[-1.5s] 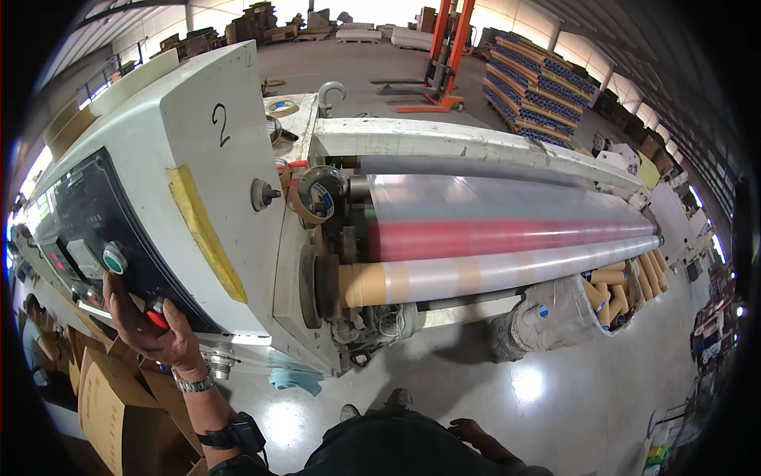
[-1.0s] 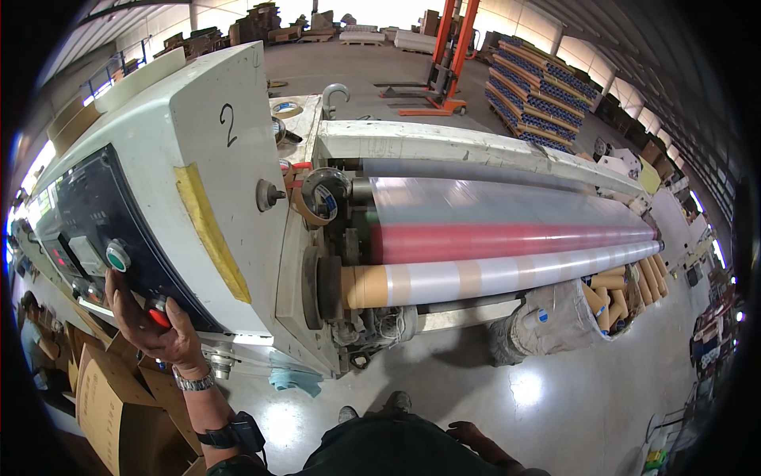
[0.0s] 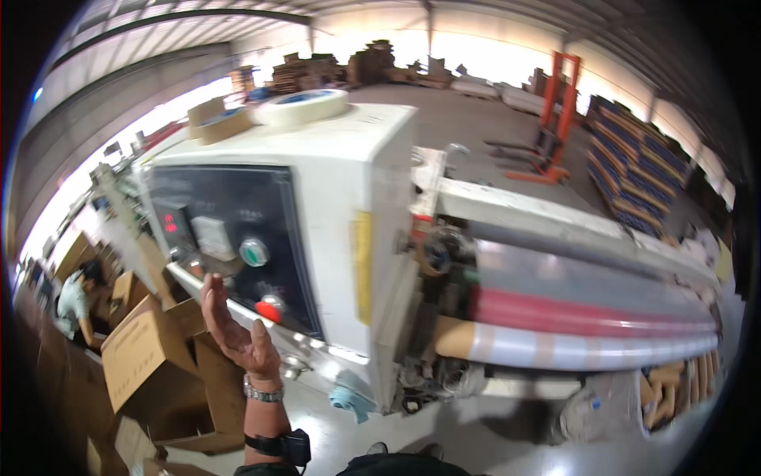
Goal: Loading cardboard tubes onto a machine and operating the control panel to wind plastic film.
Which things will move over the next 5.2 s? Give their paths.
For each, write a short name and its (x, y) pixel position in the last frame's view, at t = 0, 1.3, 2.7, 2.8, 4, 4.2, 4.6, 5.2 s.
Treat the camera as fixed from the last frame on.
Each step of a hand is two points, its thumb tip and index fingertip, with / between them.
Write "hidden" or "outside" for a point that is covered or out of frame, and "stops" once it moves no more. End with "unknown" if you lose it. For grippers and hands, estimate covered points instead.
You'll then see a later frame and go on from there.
left hand: (253, 320)/(208, 290) (218, 282)/(215, 273) (220, 281)/(211, 269) (220, 281)/(211, 269) (222, 282)/(210, 270) (222, 284)/(211, 271) (236, 288)/(220, 276) (229, 288)/(211, 274)

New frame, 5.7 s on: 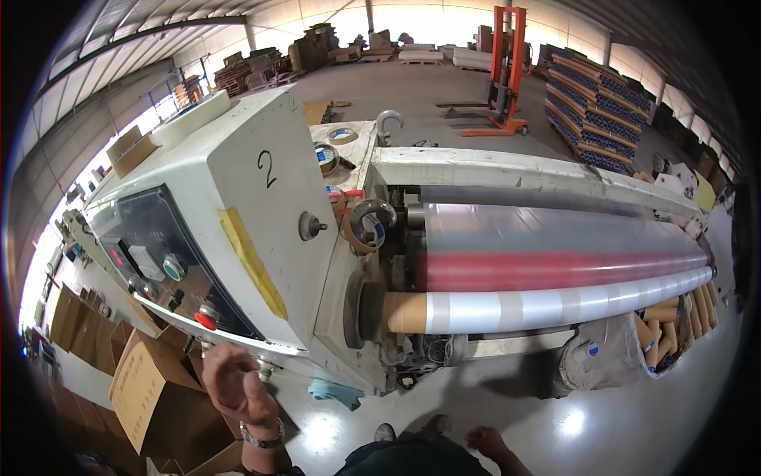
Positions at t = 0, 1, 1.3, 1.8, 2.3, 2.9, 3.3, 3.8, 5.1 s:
brown tape roll with blue-printed core: (364, 230) (364, 235) (381, 208) (400, 213) (417, 286) (399, 333) (400, 333) (412, 321) (207, 122)
left hand: (249, 373)/(228, 353) (348, 420)/(343, 407) (348, 420)/(343, 408) (353, 423)/(349, 411) (361, 430)/(358, 417) (365, 432)/(364, 419) (365, 428)/(364, 415) (369, 427)/(367, 413) (337, 420)/(338, 414)
right hand: (468, 436)/(464, 434) (371, 248)/(383, 243) (388, 216)/(393, 214) (399, 211)/(405, 223) (430, 284)/(438, 299) (399, 353)/(405, 352) (396, 352)/(403, 352) (420, 334)/(418, 338) (380, 375)/(376, 358)

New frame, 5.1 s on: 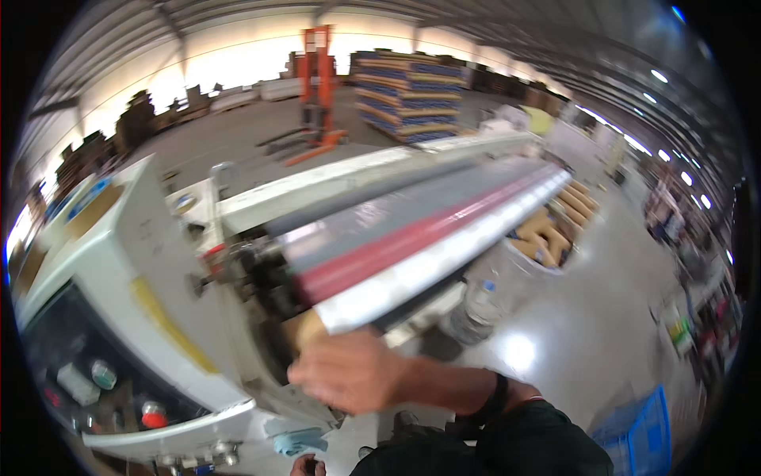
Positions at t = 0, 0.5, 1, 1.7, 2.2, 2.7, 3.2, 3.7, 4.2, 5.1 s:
left hand: (319, 462)/(315, 457) (346, 460)/(340, 453) (377, 463)/(367, 460) outside outside outside (346, 444)/(343, 440) (355, 448)/(348, 443) outside outside
right hand: (319, 384)/(307, 371) (432, 416)/(426, 411) (489, 412)/(486, 409) (465, 425)/(460, 421) (450, 435)/(447, 430) (440, 440)/(437, 436) (453, 432)/(449, 426) (470, 446)/(467, 440) (444, 453)/(439, 448) (415, 445)/(411, 441)

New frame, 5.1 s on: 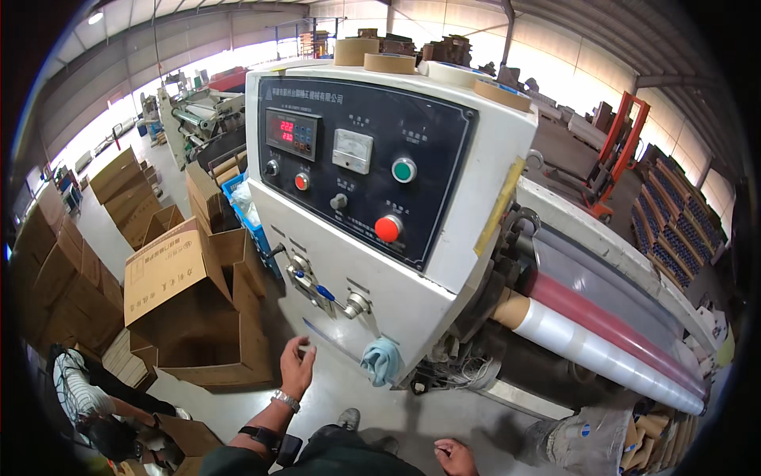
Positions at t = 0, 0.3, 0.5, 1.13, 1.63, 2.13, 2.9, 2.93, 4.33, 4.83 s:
left hand: (313, 350)/(307, 341) (298, 295)/(290, 276) (300, 283)/(294, 262) (313, 284)/(314, 279) (307, 279)/(309, 279) (310, 275)/(309, 274) (309, 274)/(309, 274) (309, 274)/(309, 274) (307, 275)/(309, 274) (323, 285)/(323, 281)
right hand: (435, 450)/(436, 445) (417, 425)/(422, 418) (391, 406)/(394, 400) (343, 322)/(345, 299) (313, 300)/(321, 291) (313, 294)/(319, 293) (310, 294)/(317, 292) (311, 294)/(317, 292) (311, 294)/(318, 293) (332, 301)/(334, 299)

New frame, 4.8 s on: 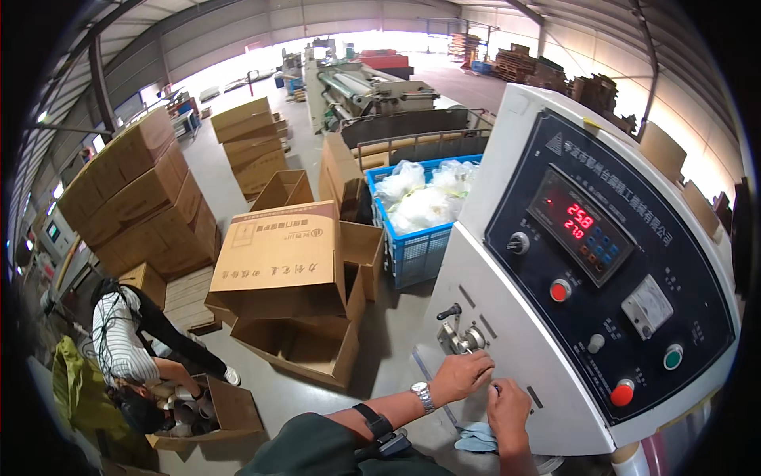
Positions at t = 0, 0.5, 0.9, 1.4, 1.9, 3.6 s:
blue-handled valve lever: (478, 357) (465, 362) (476, 353) (472, 352) (473, 351) (427, 300)
blue-handled valve lever: (496, 387) (482, 387) (481, 372) (480, 372) (482, 372) (512, 425)
left hand: (490, 371)/(490, 367) (471, 366)/(474, 361) (478, 358)/(477, 353) (472, 355)/(472, 354) (472, 355)/(473, 355) (426, 287)/(425, 282)
right hand: (490, 390)/(493, 388) (476, 393)/(478, 393) (472, 375)/(476, 376) (472, 375)/(475, 377) (473, 377)/(476, 377) (504, 438)/(512, 428)

